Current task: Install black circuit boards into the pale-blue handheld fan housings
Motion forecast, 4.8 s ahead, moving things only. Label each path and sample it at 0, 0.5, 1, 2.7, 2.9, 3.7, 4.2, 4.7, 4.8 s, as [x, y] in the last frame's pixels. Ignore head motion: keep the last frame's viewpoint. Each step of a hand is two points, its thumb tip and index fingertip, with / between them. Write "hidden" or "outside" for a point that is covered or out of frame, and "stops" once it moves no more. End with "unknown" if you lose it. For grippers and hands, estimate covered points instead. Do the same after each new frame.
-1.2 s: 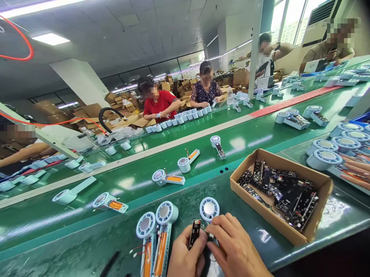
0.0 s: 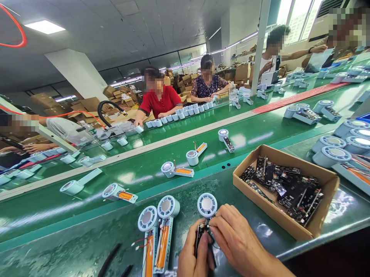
black circuit board: [199, 239] [204, 240] [206, 236] [200, 233] [195, 241] [199, 239] [205, 234] [201, 236] [199, 235]
left hand: [206, 232]/[204, 222] [207, 232]/[207, 225] [206, 236]/[205, 223] [202, 234]/[204, 220] [203, 236]/[209, 231] unknown
right hand: [216, 225]/[213, 234] [216, 225]/[212, 235] [217, 224]/[216, 239] [211, 226]/[209, 235] [210, 229]/[210, 242] [211, 229]/[208, 235] [206, 231]/[206, 239] [228, 233]/[217, 240] [231, 247]/[216, 257]

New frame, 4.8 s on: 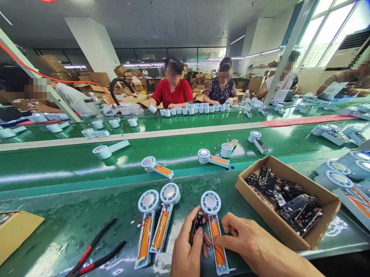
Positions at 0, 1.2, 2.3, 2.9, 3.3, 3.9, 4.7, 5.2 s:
black circuit board: [197, 226] hidden [200, 235] hidden hidden [228, 210] [240, 223] [232, 228]
pale-blue handheld fan housing: [214, 227] [214, 227] [214, 227] [214, 227] [214, 227] [221, 230] stops
right hand: [230, 243]/[215, 249] [214, 227]/[211, 232] [217, 220]/[215, 231] [217, 224]/[213, 236] [215, 220]/[216, 235] [228, 215]/[213, 198] [241, 231]/[226, 222] [239, 242]/[231, 233]

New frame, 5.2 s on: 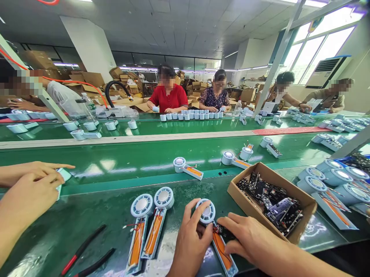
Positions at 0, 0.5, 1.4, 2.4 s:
black circuit board: [223, 230] [218, 227] [221, 237] [224, 247]
right hand: [229, 243]/[222, 235] [231, 227]/[223, 230] [217, 236]/[214, 223] [228, 245]/[219, 244]

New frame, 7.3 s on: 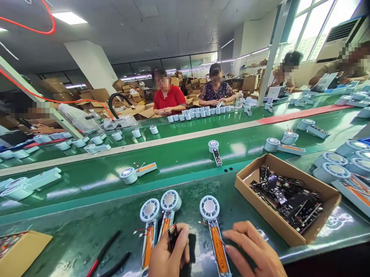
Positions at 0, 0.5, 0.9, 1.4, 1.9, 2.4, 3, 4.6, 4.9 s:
black circuit board: hidden [183, 233] [189, 239] [198, 241] [198, 237] [199, 237] [199, 239] [191, 241] [191, 241]
right hand: [231, 245]/[224, 237] [210, 225]/[202, 229] [208, 230]/[205, 241] [211, 229]/[205, 238] [210, 231]/[204, 242] [211, 229]/[204, 243] [209, 230]/[205, 243] [204, 236]/[201, 242] [205, 232]/[204, 244]

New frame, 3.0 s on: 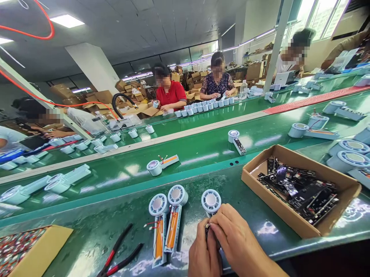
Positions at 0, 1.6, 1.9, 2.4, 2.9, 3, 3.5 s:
black circuit board: [208, 231] [199, 233] [199, 233] [203, 230] [202, 235] stops
left hand: [209, 230]/[213, 223] [208, 226]/[210, 235] [207, 228]/[210, 231] [206, 229]/[202, 216] [206, 232]/[208, 219] stops
right hand: [217, 222]/[214, 235] [212, 229]/[209, 235] [213, 225]/[212, 236] [215, 222]/[214, 229] [212, 222]/[211, 233] [212, 223]/[212, 234] [216, 228]/[209, 228]

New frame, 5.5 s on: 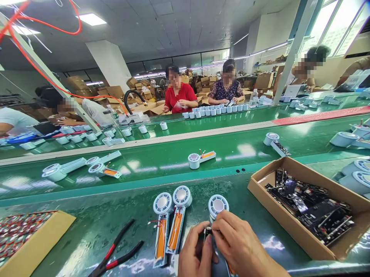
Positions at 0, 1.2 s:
black circuit board: [207, 235] [212, 243]
left hand: [211, 235]/[209, 226] [209, 240]/[203, 206]
right hand: [217, 229]/[215, 240] [225, 235]/[206, 231]

